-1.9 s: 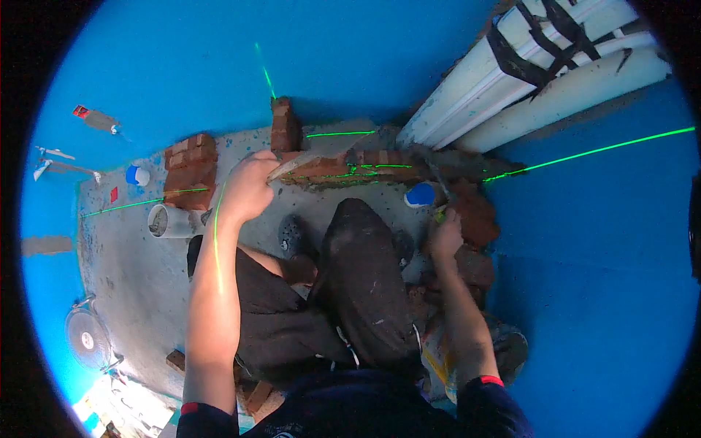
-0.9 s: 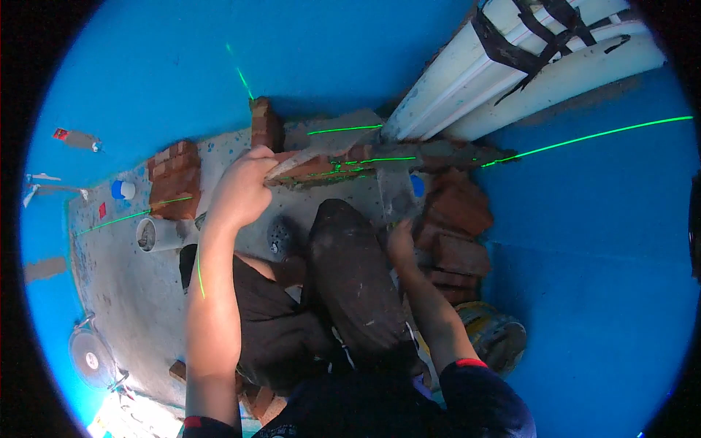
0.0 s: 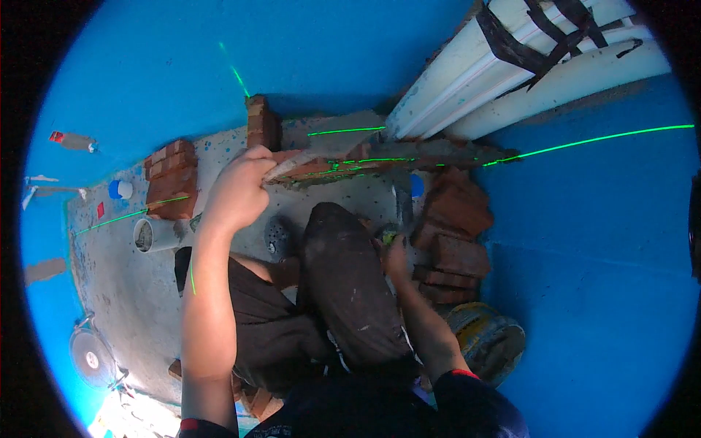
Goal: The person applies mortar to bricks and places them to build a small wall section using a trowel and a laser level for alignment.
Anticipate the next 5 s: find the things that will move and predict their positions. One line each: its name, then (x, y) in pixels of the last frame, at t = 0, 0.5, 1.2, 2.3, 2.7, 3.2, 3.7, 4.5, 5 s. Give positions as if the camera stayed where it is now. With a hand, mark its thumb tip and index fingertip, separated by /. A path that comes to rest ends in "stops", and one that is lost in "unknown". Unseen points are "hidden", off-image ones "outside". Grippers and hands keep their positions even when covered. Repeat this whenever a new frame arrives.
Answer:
all-metal brick trowel: (318, 149) (318, 150) (308, 142) (311, 135) (312, 133) (298, 108) (294, 106) (267, 115) (188, 137)
green-handled trowel: (399, 214) (426, 190) (408, 211) (371, 183) (376, 200) (514, 291) (495, 366) (475, 383) (456, 178)
left hand: (256, 184)/(271, 173) (257, 186)/(274, 172) (249, 182)/(265, 168) (250, 184)/(268, 160) (255, 177)/(275, 152) (250, 162)/(274, 133) (244, 146)/(264, 130) (219, 168)/(235, 144) (213, 156)/(214, 143)
right hand: (379, 242)/(396, 238) (392, 214)/(413, 213) (389, 241)/(406, 236) (369, 207)/(373, 206) (370, 215)/(376, 210) (474, 316)/(482, 309) (490, 388)/(495, 392) (480, 400)/(476, 405) (480, 228)/(485, 234)

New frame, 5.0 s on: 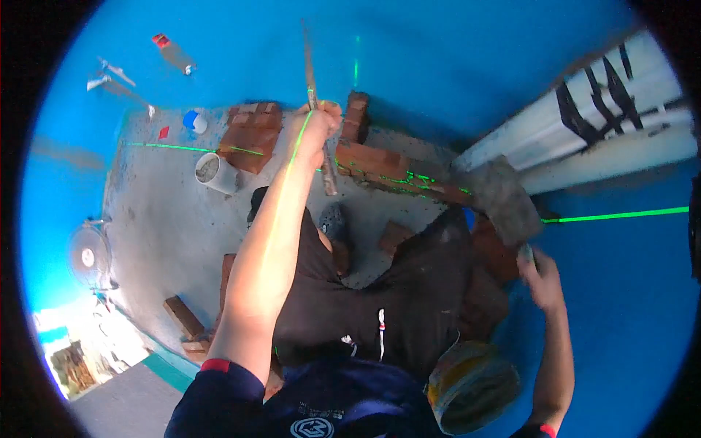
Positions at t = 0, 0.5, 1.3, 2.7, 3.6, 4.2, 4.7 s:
all-metal brick trowel: (312, 96) (304, 92) (300, 92) (303, 90) (289, 94) (292, 94) (264, 97)
green-handled trowel: (512, 214) (430, 163) (451, 168) (439, 145) (435, 148) (386, 198) (368, 176)
left hand: (327, 121)/(332, 111) (335, 106)/(329, 96) (332, 105)/(328, 93) (334, 102)/(331, 90) (320, 102)/(315, 91) (324, 106)/(322, 94) (298, 107)/(293, 94)
right hand: (520, 259)/(521, 268) (442, 178)/(454, 178) (470, 189)/(476, 192) (460, 141)/(468, 158) (460, 148)/(469, 166) (400, 213)/(411, 216) (378, 202)/(396, 204)

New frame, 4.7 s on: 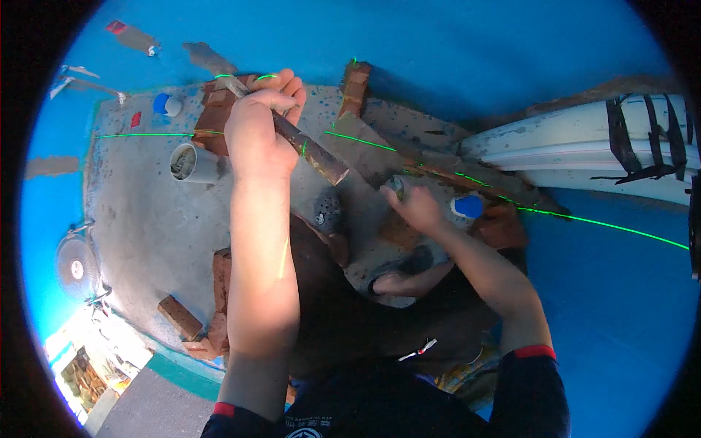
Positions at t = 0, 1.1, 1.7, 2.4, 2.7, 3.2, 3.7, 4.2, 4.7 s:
all-metal brick trowel: (235, 87) (225, 90) (212, 97) (219, 96) (208, 98) (231, 93) (220, 100) (249, 102) (314, 108)
green-handled trowel: (370, 162) (405, 146) (334, 164) (330, 154) (383, 146) (513, 402) (451, 403) (467, 403) (493, 168)
left hand: (284, 96)/(276, 78) (272, 99)/(269, 81) (257, 105)/(255, 86) (260, 107)/(256, 89) (254, 105)/(248, 84) (247, 87)/(252, 69) (232, 81)/(238, 70) (271, 121)/(281, 105) (320, 122)/(325, 118)
right hand: (383, 194)/(402, 193) (442, 149)/(428, 172) (329, 184)/(344, 212) (317, 193)/(324, 191) (402, 187)/(397, 192) (499, 437)/(502, 432) (448, 427)/(451, 424) (475, 420)/(473, 416) (440, 241)/(438, 222)

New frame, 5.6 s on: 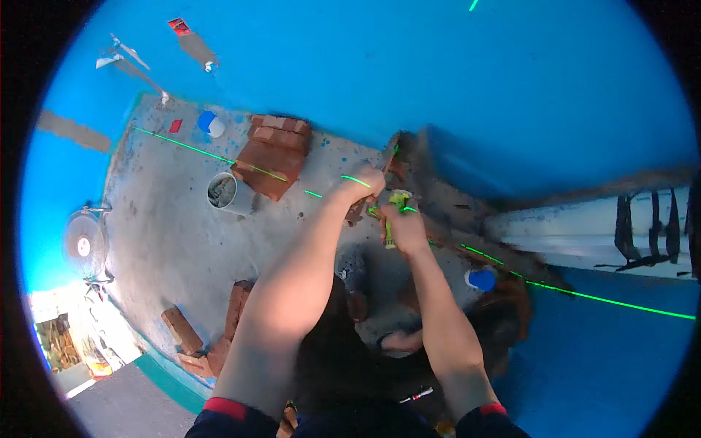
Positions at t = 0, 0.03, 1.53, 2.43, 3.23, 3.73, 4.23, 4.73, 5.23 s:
all-metal brick trowel: (384, 168) (386, 166) (378, 185) (333, 143) (343, 131) (311, 134) (331, 135) (311, 82) (588, 399)
green-handled trowel: (406, 178) (408, 174) (403, 214) (399, 167) (397, 197) (431, 271) outside outside outside
left hand: (374, 193)/(370, 190) (374, 194)/(371, 191) (361, 213)/(357, 208) (343, 154)/(344, 160) (357, 144)/(354, 149) (332, 143)/(334, 148) (345, 139)/(342, 140) (384, 141)/(378, 118) (550, 434)/(557, 429)
right hand: (388, 206)/(391, 208) (388, 207)/(391, 210) (388, 254)/(403, 242) (409, 157)/(419, 172) (412, 200)/(426, 208) (485, 283)/(465, 285) outside outside outside/(546, 435)

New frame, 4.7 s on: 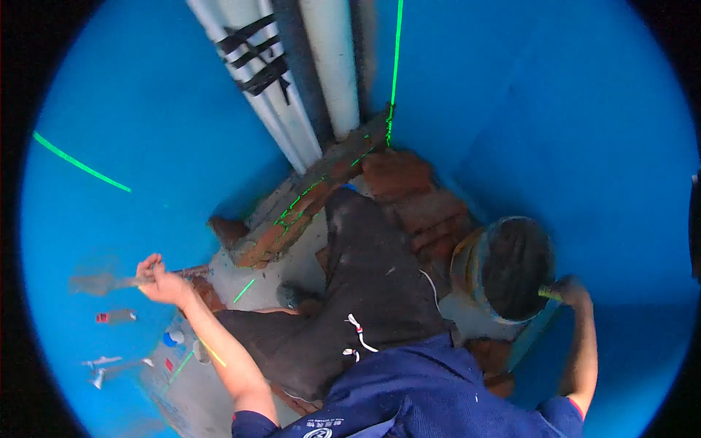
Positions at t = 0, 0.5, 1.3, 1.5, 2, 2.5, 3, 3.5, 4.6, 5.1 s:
all-metal brick trowel: (123, 283) (417, 121) (523, 305) (517, 292) (503, 297) (504, 286) (514, 282) (518, 285) (528, 277) (554, 264)
green-handled trowel: (528, 287) (551, 296) stops
red brick: (396, 172) (396, 172) (396, 173) (382, 171) (391, 173) (406, 152) (319, 180) (261, 173) (427, 204) (463, 190)
left hand: (157, 262)/(146, 261) (477, 182)/(464, 171) (406, 189)/(400, 174) (387, 190)/(381, 174) (388, 195)/(379, 175) (391, 147)/(395, 146) (311, 171)/(350, 168) (282, 141)/(301, 117) (406, 183)/(443, 194) (447, 210)/(452, 166)
right hand: (551, 297)/(558, 290) (475, 235)/(480, 188) (532, 339)/(527, 350) (530, 328)/(528, 336) (506, 330)/(504, 325) (517, 318)/(509, 329) (523, 316)/(515, 328) (525, 315)/(518, 328) (529, 317)/(517, 325) (556, 306)/(538, 318)

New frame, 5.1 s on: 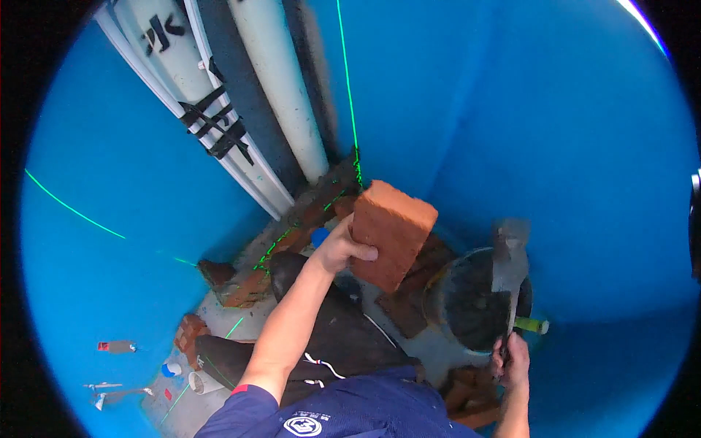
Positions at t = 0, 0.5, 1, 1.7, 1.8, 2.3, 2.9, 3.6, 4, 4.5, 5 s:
all-metal brick trowel: (513, 291) (483, 292) (470, 273) (425, 280) (426, 283) (426, 258) (472, 244) (455, 281) (442, 297) (428, 304) (414, 284)
red brick: (391, 235) (413, 280) (399, 268) (387, 246) (385, 244) (382, 244) (382, 244) (342, 222) (315, 161) (334, 163) (336, 163)
left hand: (374, 256)/(386, 212) (391, 301)/(409, 262) (383, 290)/(393, 247) (384, 268)/(376, 234) (383, 269)/(374, 232) (384, 264)/(369, 229) (373, 265)/(359, 233) (342, 237)/(324, 205) (316, 168)/(303, 147) (331, 174)/(321, 157) (333, 172)/(322, 161)
right hand: (516, 334)/(499, 347) (511, 341)/(514, 335) (497, 327)/(502, 318) (464, 325)/(463, 308) (464, 328)/(463, 310) (433, 313)/(439, 295) (507, 303)/(501, 313) (480, 330)/(480, 332) (463, 353)/(460, 348) (441, 342)/(445, 340) (427, 320)/(427, 321)

